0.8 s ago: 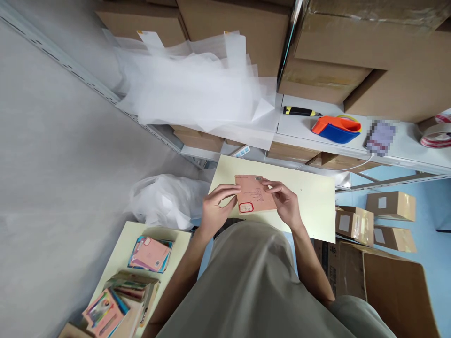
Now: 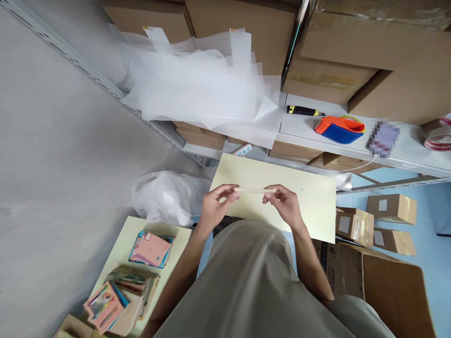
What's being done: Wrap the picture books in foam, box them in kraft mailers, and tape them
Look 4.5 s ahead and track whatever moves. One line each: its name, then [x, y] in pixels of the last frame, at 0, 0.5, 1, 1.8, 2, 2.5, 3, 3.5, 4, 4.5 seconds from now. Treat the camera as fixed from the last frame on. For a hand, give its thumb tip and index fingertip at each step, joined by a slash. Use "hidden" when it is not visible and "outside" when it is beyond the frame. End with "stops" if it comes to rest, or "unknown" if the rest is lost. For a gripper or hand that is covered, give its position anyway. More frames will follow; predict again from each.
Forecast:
small pink picture book: [254, 191] [249, 190] [235, 191] [228, 166] stops
white foam sheet: [204, 88] [204, 88] [204, 88] [204, 88] [204, 88] [204, 88] [195, 96] [212, 105] [262, 168] [271, 191]
left hand: [238, 191]/[238, 190] [230, 184]/[234, 192] [226, 189]/[227, 187] [218, 167]/[222, 165] [210, 144]/[215, 145] [215, 120]/[217, 114] [211, 115]/[210, 108] [201, 117]/[207, 107] [235, 179]/[249, 169] [258, 200]/[264, 194]
right hand: [266, 193]/[265, 192] [266, 183]/[261, 195] [242, 190]/[240, 189] [225, 171]/[226, 168] [214, 149]/[214, 150] [231, 110]/[241, 110] [215, 98]/[222, 99] [234, 137]/[240, 130] [286, 192]/[288, 194] [302, 208]/[300, 210]

